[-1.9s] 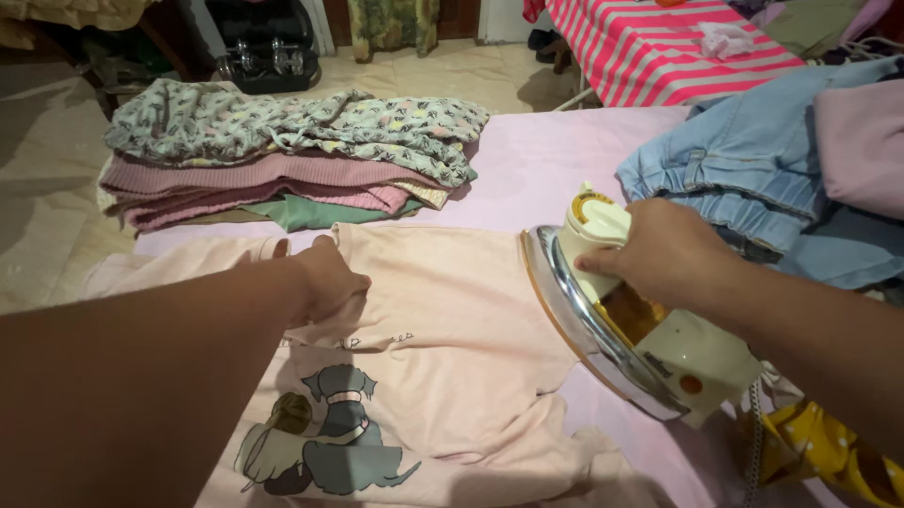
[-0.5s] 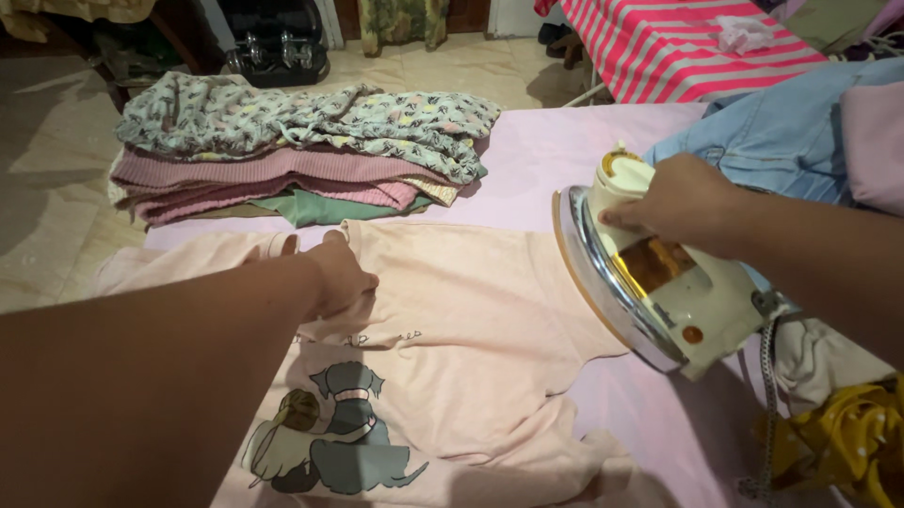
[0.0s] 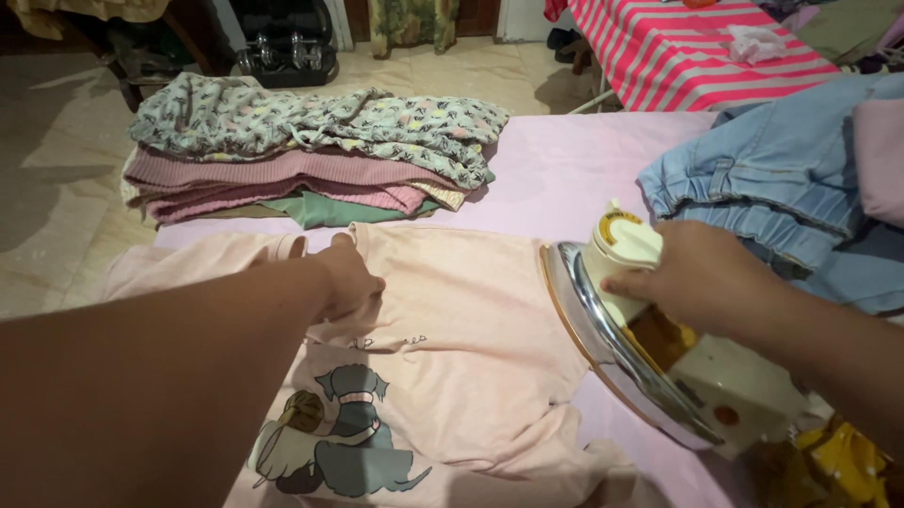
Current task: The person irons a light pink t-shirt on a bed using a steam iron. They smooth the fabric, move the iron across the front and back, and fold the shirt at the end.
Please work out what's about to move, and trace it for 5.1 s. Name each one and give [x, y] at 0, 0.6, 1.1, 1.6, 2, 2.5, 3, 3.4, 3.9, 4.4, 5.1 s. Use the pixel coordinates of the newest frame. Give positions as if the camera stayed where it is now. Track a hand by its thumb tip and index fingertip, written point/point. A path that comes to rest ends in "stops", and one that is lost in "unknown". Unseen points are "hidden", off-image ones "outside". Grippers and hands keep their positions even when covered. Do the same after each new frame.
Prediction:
cream and chrome iron: [667, 339] [638, 275] [649, 326] [554, 314] [511, 306] [524, 285] [508, 285] [503, 279] [563, 311] [708, 364] [626, 250]
left hand: [356, 302]/[371, 296] [366, 303]/[371, 292] [383, 284]/[337, 257] [381, 282]/[338, 259] [358, 303]/[352, 277] [330, 307]/[340, 300] [330, 308]/[339, 301] [329, 306]/[336, 300] [320, 302]/[329, 301] [323, 307]/[333, 304] [318, 313]/[331, 310]
right hand: [604, 289]/[661, 266] [585, 228]/[623, 230] [605, 298]/[618, 272] [498, 302]/[527, 266] [459, 299]/[481, 257] [471, 244]/[513, 222] [463, 273]/[480, 235] [449, 271]/[463, 228] [504, 288]/[538, 246] [650, 306]/[706, 291] [577, 209]/[631, 193]

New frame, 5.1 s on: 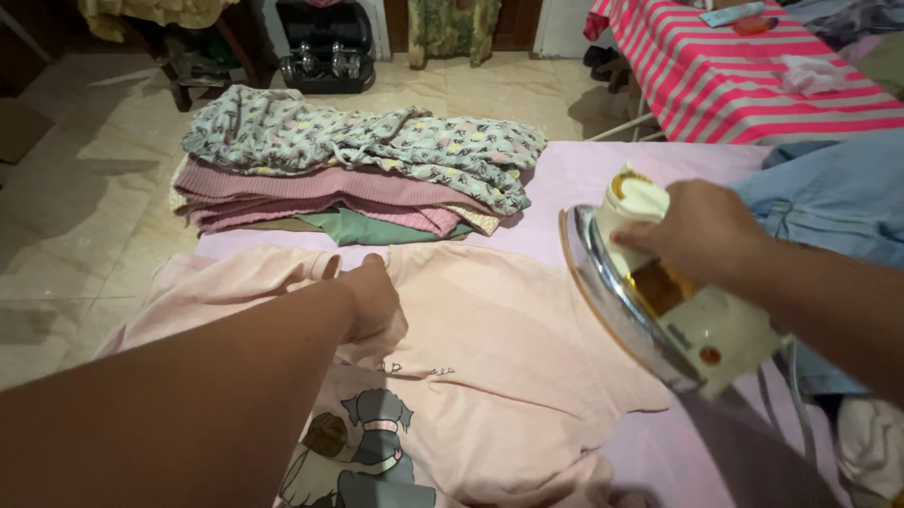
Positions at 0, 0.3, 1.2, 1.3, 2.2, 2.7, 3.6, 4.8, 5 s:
cream and chrome iron: [667, 289] [658, 236] [663, 223] [663, 223] [663, 223] [663, 223] [658, 226] [537, 290] [454, 353]
light pink printed t-shirt: [431, 395] [431, 395] [456, 351] [454, 347] [444, 363] [471, 405] [483, 405] [474, 406] [454, 433]
left hand: [345, 326]/[357, 323] [344, 328]/[357, 326] [461, 218]/[456, 185] [431, 221]/[414, 171] [275, 301]/[210, 289] [263, 314]/[214, 312] [255, 312]/[194, 302] [322, 280]/[286, 266] [317, 273]/[283, 261]
right hand: [616, 242]/[674, 229] [612, 198]/[658, 184] [566, 207]/[562, 200] [590, 204]/[608, 179] [597, 408]/[607, 371] [688, 467]/[711, 458] [661, 198]/[698, 206] [465, 261]/[499, 234] [387, 342]/[433, 294]

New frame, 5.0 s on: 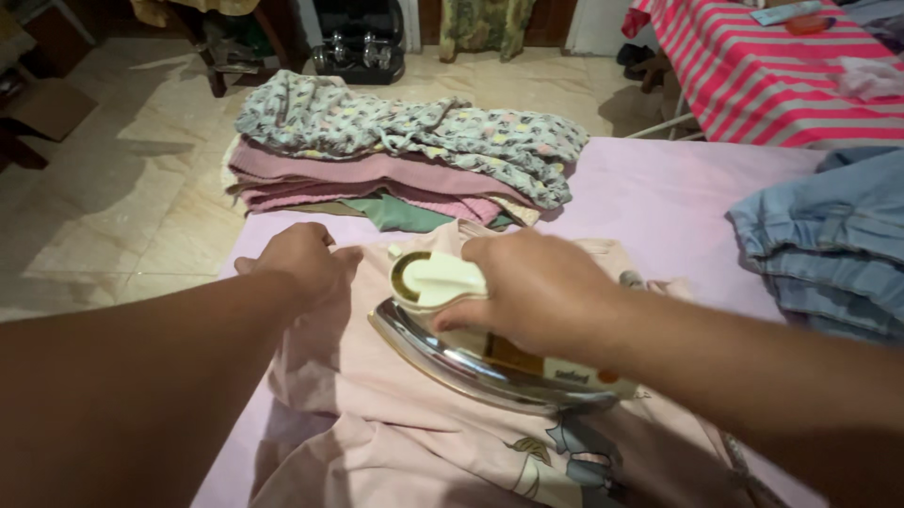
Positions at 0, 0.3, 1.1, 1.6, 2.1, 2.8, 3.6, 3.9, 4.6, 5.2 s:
cream and chrome iron: [501, 336] [476, 302] [451, 309] [453, 302] [437, 320] [388, 321] [328, 311] [317, 308] [323, 308] [297, 334]
light pink printed t-shirt: [480, 421] [487, 401] [484, 400] [484, 404] [485, 419] [478, 411] [466, 405] [465, 406] [472, 404] [480, 399]
left hand: [356, 256]/[322, 244] [335, 258]/[313, 260] [256, 350]/[278, 298] [245, 296]/[255, 305] [226, 295]/[220, 322] [229, 308]/[218, 290] [232, 324]/[189, 314] [258, 348]/[263, 373] [204, 368]/[215, 390] [205, 320]/[202, 318]
right hand: [435, 323]/[477, 279] [427, 277]/[469, 249] [412, 309]/[424, 266] [397, 282]/[415, 256] [385, 307]/[409, 261] [342, 322]/[360, 281] [272, 301]/[310, 254] [258, 300]/[295, 248] [267, 308]/[291, 268] [258, 353]/[284, 294]

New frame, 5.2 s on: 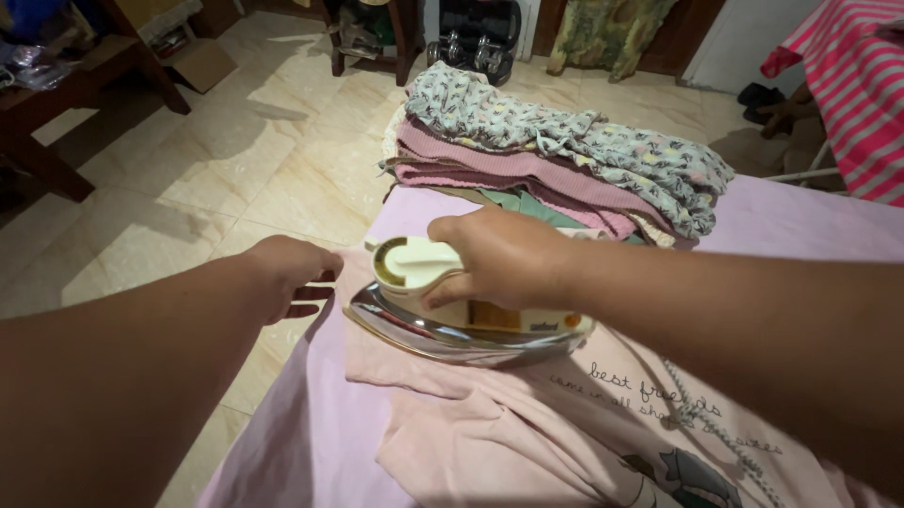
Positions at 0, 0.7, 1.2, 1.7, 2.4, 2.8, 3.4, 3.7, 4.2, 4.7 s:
cream and chrome iron: [466, 303] [476, 297] [648, 325] [678, 329] [574, 313] [564, 319] [566, 308] [566, 326] [573, 314] [523, 318]
light pink printed t-shirt: [579, 409] [570, 415] [583, 418] [588, 419] [577, 416] [582, 421] [575, 416] [572, 417] [577, 424] [594, 431]
left hand: [339, 270]/[338, 268] [356, 264]/[354, 271] [372, 276]/[345, 253] [432, 272]/[434, 242] [402, 254]/[424, 246] [402, 252]/[418, 217] [401, 261]/[410, 252] [402, 260]/[410, 250] [390, 270]/[374, 240] [355, 267]/[349, 277]
right hand: [425, 311]/[447, 264] [426, 267]/[466, 233] [598, 281]/[649, 255] [627, 287]/[643, 262] [531, 311]/[525, 269] [521, 307]/[551, 273] [524, 299]/[534, 268] [543, 339]/[555, 293] [525, 284]/[551, 248] [481, 317]/[493, 284]

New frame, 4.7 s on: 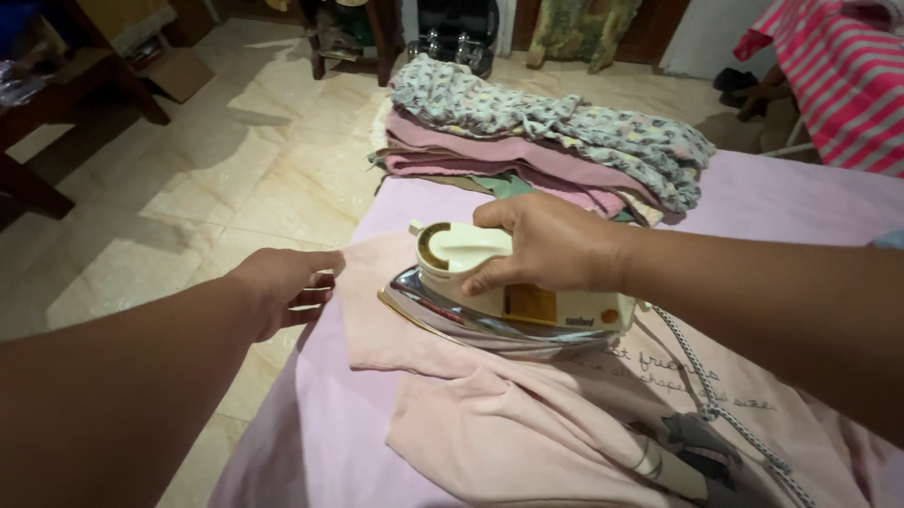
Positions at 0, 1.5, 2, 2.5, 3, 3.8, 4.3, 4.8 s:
cream and chrome iron: [508, 294] [569, 299] [696, 322] [757, 312] [740, 355] [730, 375] [720, 315] [712, 315]
light pink printed t-shirt: [586, 402] [584, 411] [586, 404] [546, 382] [575, 382] [575, 382] [575, 382] [542, 369]
left hand: [341, 262]/[336, 272] [414, 221]/[399, 202] [477, 237]/[458, 230] [380, 243]/[361, 241] [539, 208]/[528, 215] [734, 168]/[713, 194] [554, 197]/[540, 200] [459, 230]/[437, 227]
right hand: [467, 295]/[477, 264] [521, 270]/[554, 228] [644, 269]/[672, 252] [722, 239]/[756, 246] [692, 330]/[696, 294] [669, 361]/[699, 322] [680, 282]/[714, 266] [671, 288]/[669, 268]

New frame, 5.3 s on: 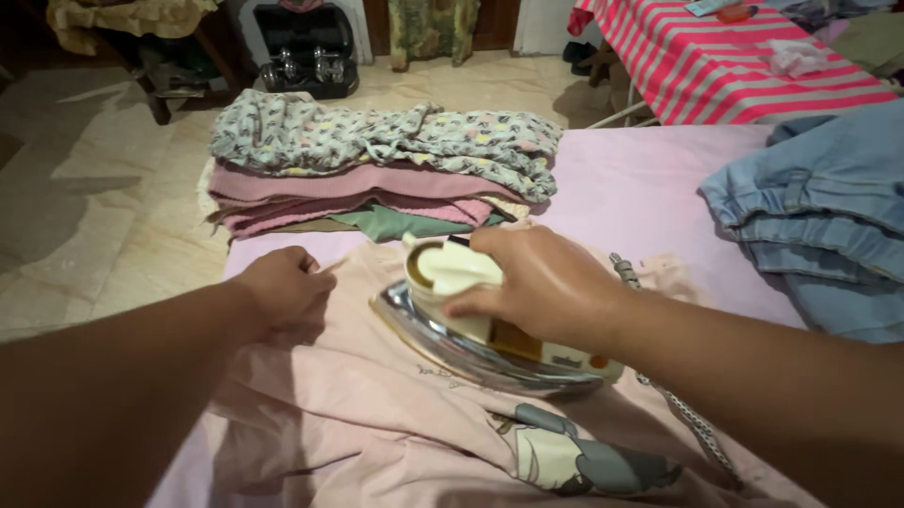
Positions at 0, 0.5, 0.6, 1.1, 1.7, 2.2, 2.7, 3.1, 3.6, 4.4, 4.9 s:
cream and chrome iron: [497, 325] [477, 314] [482, 327] [544, 304] [570, 316] [587, 323] [570, 299] [552, 295] [603, 263] [645, 189] [645, 172]
light pink printed t-shirt: [459, 402] [467, 405] [466, 405] [461, 399] [467, 380] [464, 383] [470, 374] [483, 373] [489, 373] [495, 365] [497, 353]
left hand: [335, 279]/[322, 286] [343, 290]/[327, 301] [340, 292]/[322, 304] [379, 305]/[330, 300] [376, 303]/[312, 260] [376, 304]/[345, 309] [375, 302]/[340, 293] [379, 301]/[342, 286] [380, 306]/[353, 306] [376, 308]/[354, 296] [362, 301]/[349, 306]
right hand: [443, 313]/[471, 267] [432, 299]/[447, 260] [444, 331]/[445, 285] [489, 271]/[519, 229] [517, 308]/[532, 255] [538, 326]/[550, 285] [508, 268]/[543, 242] [506, 296]/[514, 247] [555, 250]/[572, 218] [605, 158]/[636, 144] [552, 244]/[530, 216]

